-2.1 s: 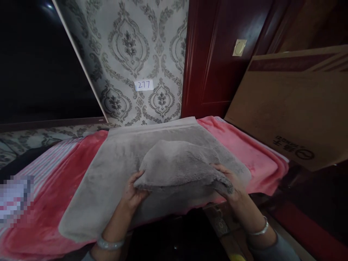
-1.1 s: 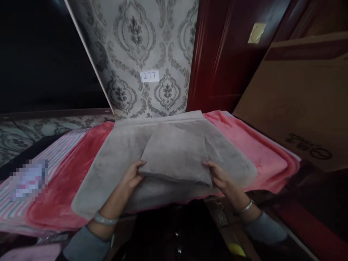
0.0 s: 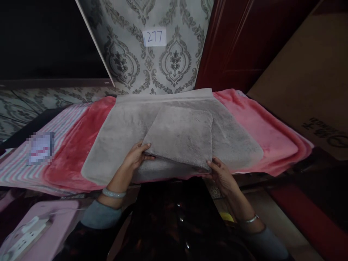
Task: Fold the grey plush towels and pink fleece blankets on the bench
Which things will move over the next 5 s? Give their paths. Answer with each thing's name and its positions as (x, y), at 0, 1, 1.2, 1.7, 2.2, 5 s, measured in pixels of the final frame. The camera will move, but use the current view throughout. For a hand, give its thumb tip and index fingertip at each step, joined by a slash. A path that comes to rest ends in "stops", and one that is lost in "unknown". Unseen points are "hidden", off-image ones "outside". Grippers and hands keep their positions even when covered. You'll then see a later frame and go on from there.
left hand: (153, 145)/(152, 142) (159, 126)/(160, 124) (158, 122)/(160, 114) (155, 132)/(156, 129) (148, 140)/(150, 138) (159, 123)/(158, 121)
right hand: (206, 161)/(206, 157) (201, 160)/(201, 157) stops

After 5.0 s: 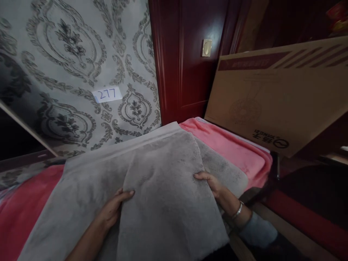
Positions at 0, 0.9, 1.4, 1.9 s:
small grey plush towel: (167, 199) (164, 222) (167, 205) (174, 211)
left hand: (137, 191)/(135, 185) (163, 177)/(162, 173) (164, 172)/(166, 163) (164, 175)/(160, 165)

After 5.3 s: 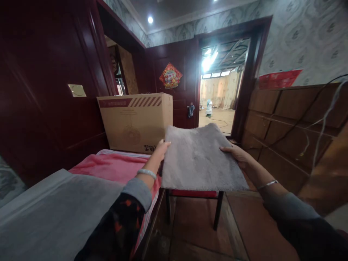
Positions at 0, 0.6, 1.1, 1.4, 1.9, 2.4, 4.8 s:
large grey plush towel: (54, 217) (54, 217) (54, 217) (54, 217) (54, 217) (54, 217) outside
left hand: (171, 143)/(170, 140) (174, 146)/(174, 141) (190, 152)/(185, 139) (193, 161)/(189, 146) (186, 161)/(183, 147) (111, 241)/(115, 214) unknown
right hand: (220, 150)/(218, 145) (225, 148)/(224, 144) (212, 156)/(213, 141) (208, 159)/(208, 144) (210, 159)/(209, 144) (202, 168)/(198, 151) (132, 198)/(134, 196)

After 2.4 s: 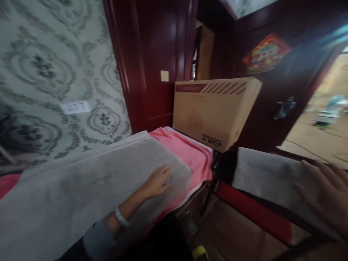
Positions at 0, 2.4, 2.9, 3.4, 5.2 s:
large grey plush towel: (95, 192) (109, 210) (108, 202) (113, 193) (106, 194)
right hand: (293, 184)/(294, 160) (184, 167)/(185, 167) (170, 153)/(171, 155) (160, 145)/(163, 149) (149, 144)/(149, 144)

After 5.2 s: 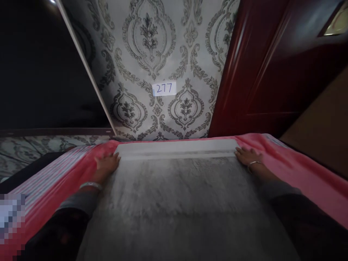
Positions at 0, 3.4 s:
left hand: (120, 157)/(119, 154) (125, 188)/(129, 174)
right hand: (234, 151)/(232, 148) (241, 180)/(238, 167)

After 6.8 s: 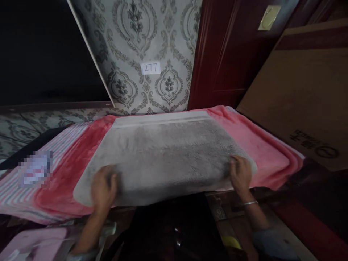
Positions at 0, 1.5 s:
large grey plush towel: (166, 154) (171, 159)
left hand: (114, 176)/(111, 168) (109, 168)/(105, 160)

